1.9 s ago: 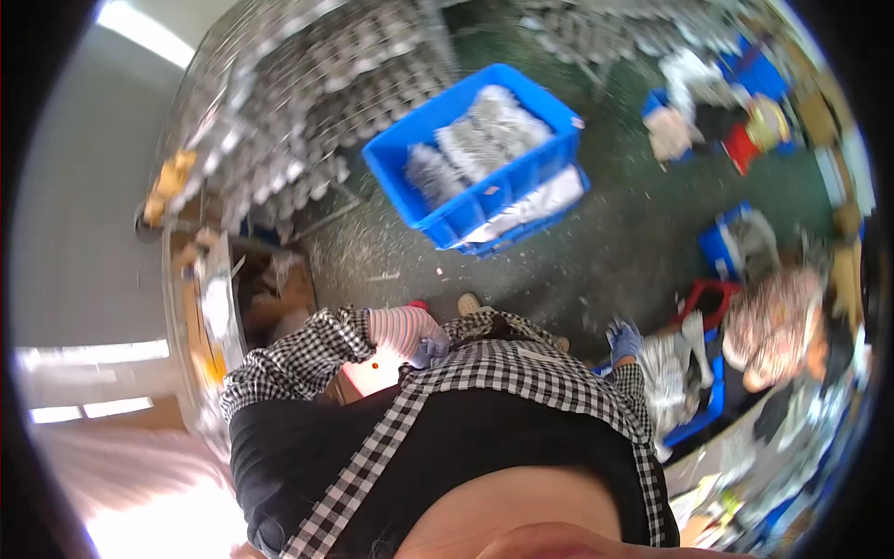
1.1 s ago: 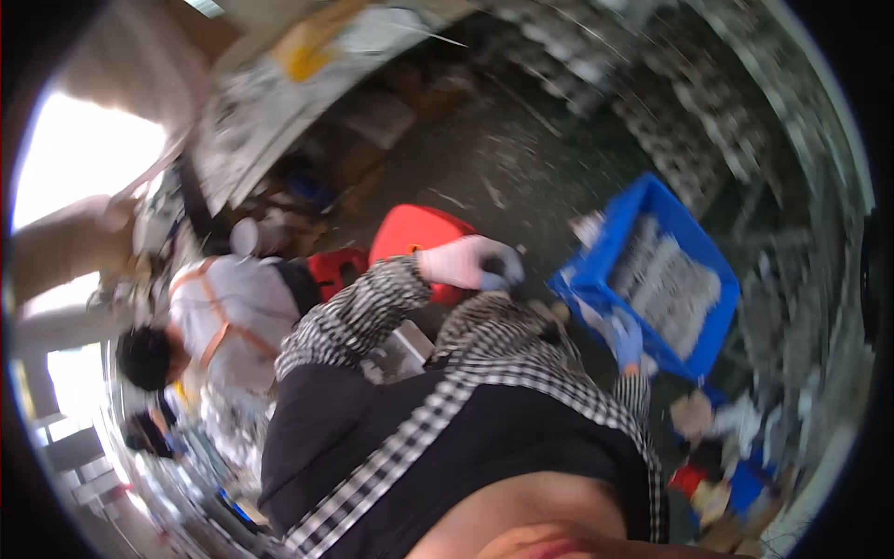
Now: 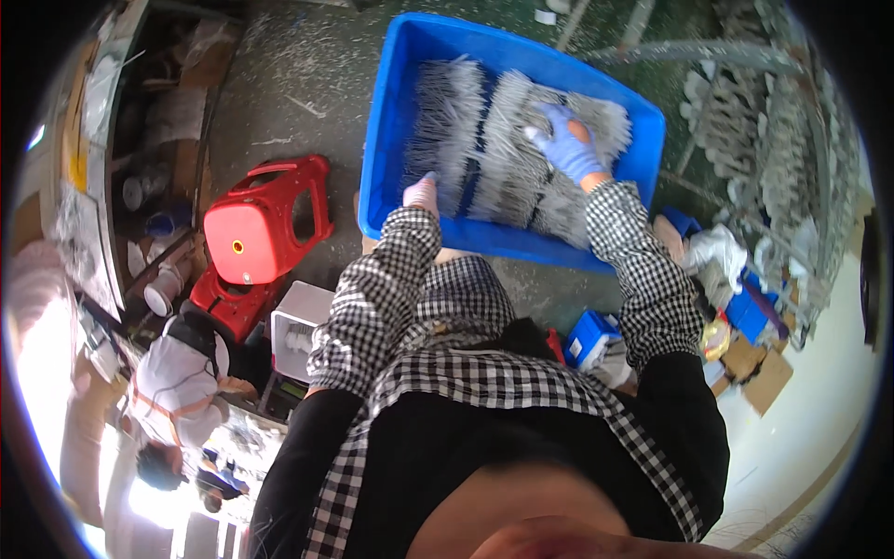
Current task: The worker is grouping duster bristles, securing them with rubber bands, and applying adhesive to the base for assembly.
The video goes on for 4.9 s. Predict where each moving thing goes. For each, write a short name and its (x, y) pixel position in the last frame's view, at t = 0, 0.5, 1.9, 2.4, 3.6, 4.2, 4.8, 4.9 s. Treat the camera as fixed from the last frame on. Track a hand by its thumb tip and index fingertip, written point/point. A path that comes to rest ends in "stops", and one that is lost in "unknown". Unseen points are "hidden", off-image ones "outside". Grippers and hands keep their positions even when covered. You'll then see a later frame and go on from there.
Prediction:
large bundle of grey bristles: (447, 129) (471, 152) (504, 138) (490, 125) (375, 182) (98, 267) (84, 226) (90, 210)
left hand: (435, 177)/(434, 182) (466, 171)/(457, 180) (492, 131)/(480, 116) (491, 122)/(450, 93) (378, 156)/(369, 106) (99, 254)/(99, 228) (82, 215)/(90, 199) (89, 201)/(98, 184)
right hand: (530, 127)/(538, 102) (445, 110)/(469, 76) (498, 121)/(472, 95) (498, 111)/(453, 73) (373, 137)/(336, 66) (94, 235)/(96, 208) (85, 206)/(89, 190) (93, 190)/(101, 171)

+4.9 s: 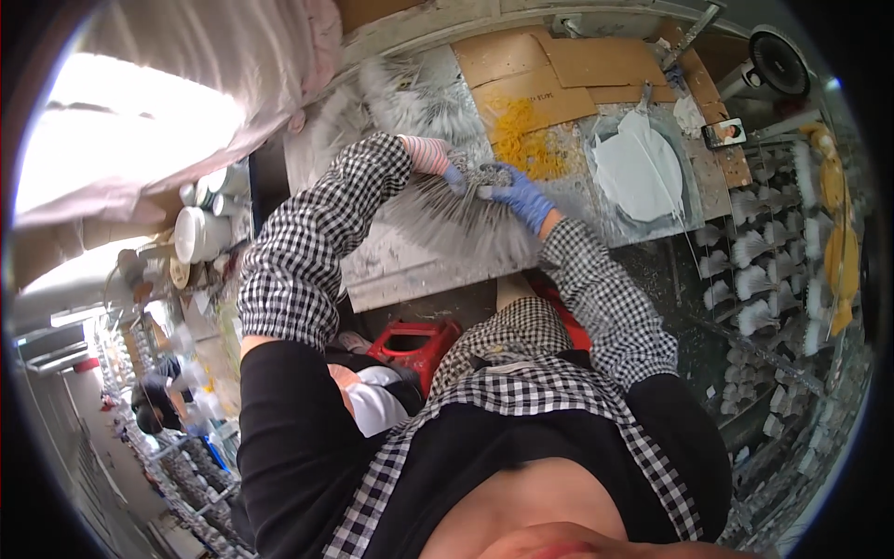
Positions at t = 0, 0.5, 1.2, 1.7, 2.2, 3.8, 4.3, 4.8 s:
large bundle of grey bristles: (461, 212) (429, 175) stops
red plastic stool: (566, 319) (566, 319) (566, 319) (566, 319) (566, 319) (591, 313) hidden hidden
left hand: (463, 192)/(469, 176) (435, 162)/(434, 128) (407, 170)/(407, 128) (397, 130)/(398, 120) (381, 84)/(377, 72) (550, 271)/(563, 259) (552, 271)/(565, 260) (558, 246)/(559, 239)
right hand: (480, 189)/(483, 167) (446, 173)/(474, 176) (430, 187)/(468, 186) (472, 187)/(478, 185) (523, 179)/(518, 180) (581, 276)/(580, 273) (566, 263)/(567, 258) (595, 258)/(593, 250)

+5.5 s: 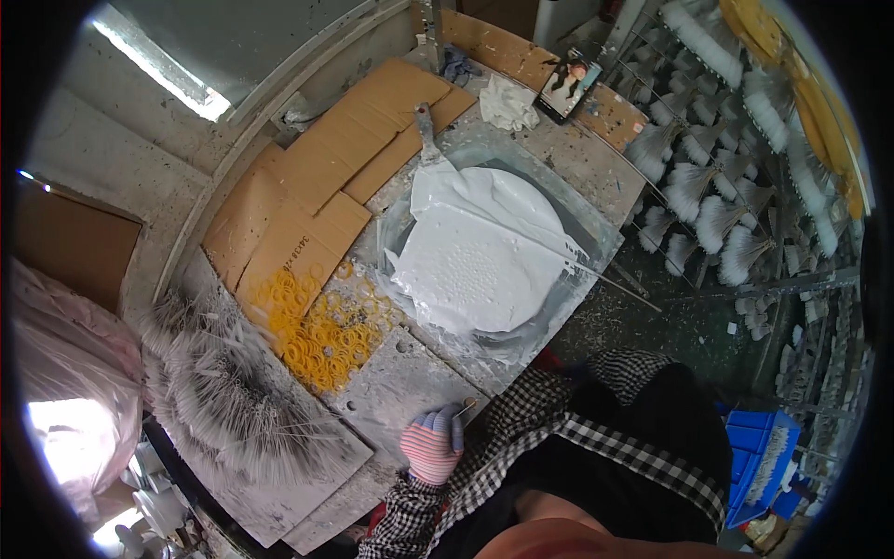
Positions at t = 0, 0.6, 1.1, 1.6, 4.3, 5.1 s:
long thin metal rod: (817, 91) (817, 91) hidden (788, 44) hidden hidden
left hand: (454, 414)/(453, 403) (442, 391)/(435, 383) (450, 388)/(440, 380) (450, 391)/(442, 384) (226, 436)/(216, 425) (325, 434)/(267, 427)
right hand: (526, 351)/(528, 349) (567, 349)/(567, 344) unknown

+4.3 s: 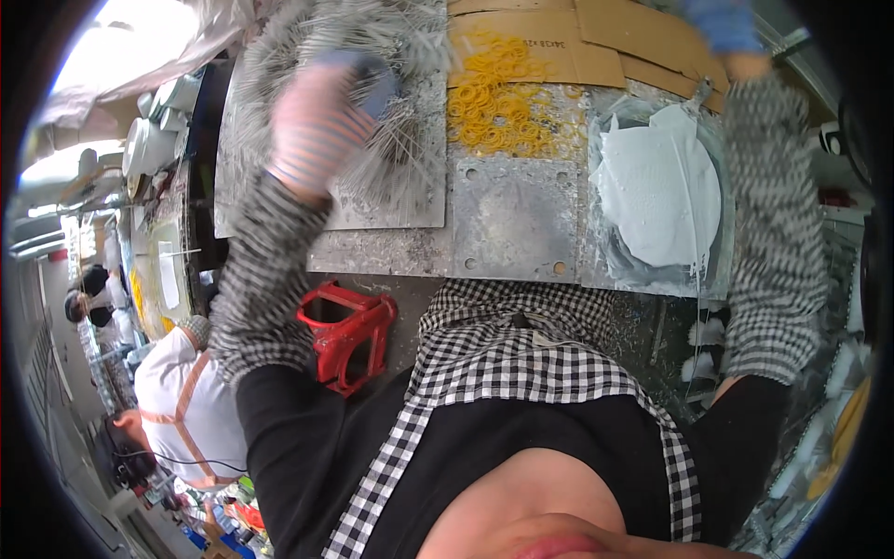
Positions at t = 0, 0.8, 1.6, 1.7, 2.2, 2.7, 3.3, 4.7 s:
small bundle of grey bristles: hidden hidden hidden hidden (408, 160) (395, 191) (403, 200) (512, 309)
left hand: (355, 83)/(354, 67) (410, 176)/(375, 121) (408, 188)/(386, 139) (402, 171)/(385, 139) (400, 173)/(390, 152) (382, 213)/(370, 177) (387, 229)/(379, 193) (506, 343)/(516, 256)

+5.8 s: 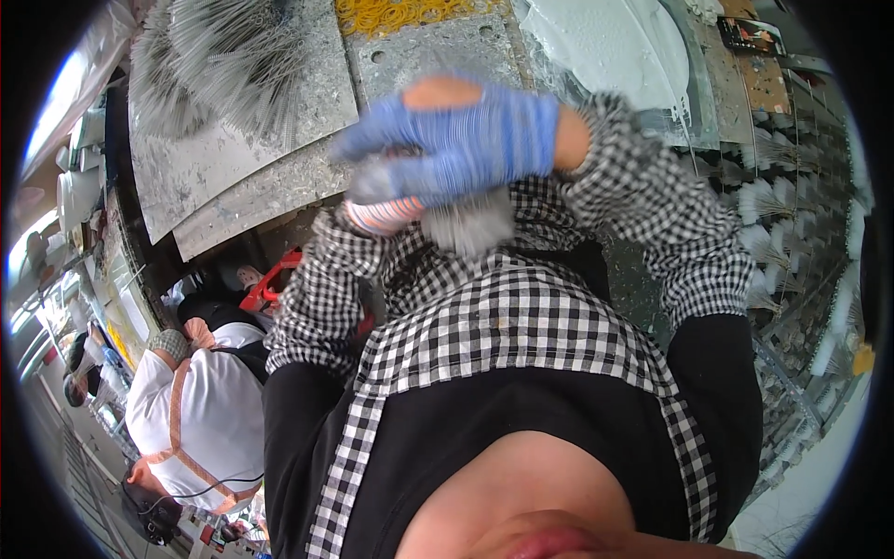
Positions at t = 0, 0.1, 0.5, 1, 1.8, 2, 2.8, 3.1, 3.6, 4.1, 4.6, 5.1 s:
small bundle of grey bristles: (464, 212) (457, 200) (429, 147) (388, 77) (369, 135) (369, 136) (405, 135) (408, 125) (351, 87) (393, 96) (428, 106) (434, 132)
left hand: (462, 179)/(461, 157) (440, 149)/(439, 128) (462, 91)/(454, 69) (393, 61)/(392, 42) (341, 110)/(332, 95) (348, 109)/(335, 95) (387, 95)/(390, 74) (370, 91)/(373, 78) (390, 87)/(380, 68) (447, 91)/(430, 51) (467, 128)/(436, 55) (439, 155)/(437, 85)
right hand: (375, 191)/(350, 164) (333, 171)/(271, 139) (323, 179)/(246, 126) (318, 45)/(306, 17) (446, 134)/(451, 117) (449, 139)/(453, 120) (497, 112)/(494, 91) (467, 160)/(467, 141) (573, 107)/(581, 91) (348, 150)/(298, 47) (422, 144)/(422, 57) (442, 157)/(446, 71)

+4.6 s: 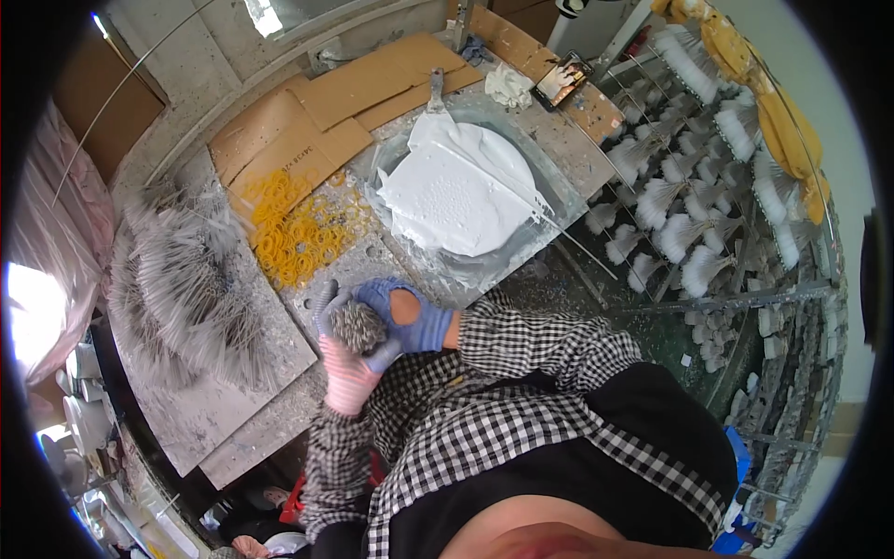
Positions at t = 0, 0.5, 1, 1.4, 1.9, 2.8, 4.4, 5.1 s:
small bundle of grey bristles: (358, 326) (372, 340) (383, 356) (384, 344) (386, 342) (413, 344) (404, 367) (351, 300)
left hand: (390, 331)/(345, 288) (386, 352)/(358, 304) (392, 348)/(375, 318) (414, 399)/(399, 360) (417, 389)/(411, 378) (379, 393)/(373, 390) (427, 384)/(407, 320) (377, 296)/(353, 277)
right hand: (368, 352)/(338, 287) (386, 357)/(358, 294) (399, 363)/(369, 304) (421, 409)/(405, 356) (418, 391)/(416, 364) (452, 372)/(447, 356) (438, 417)/(409, 393) (381, 338)/(356, 279)

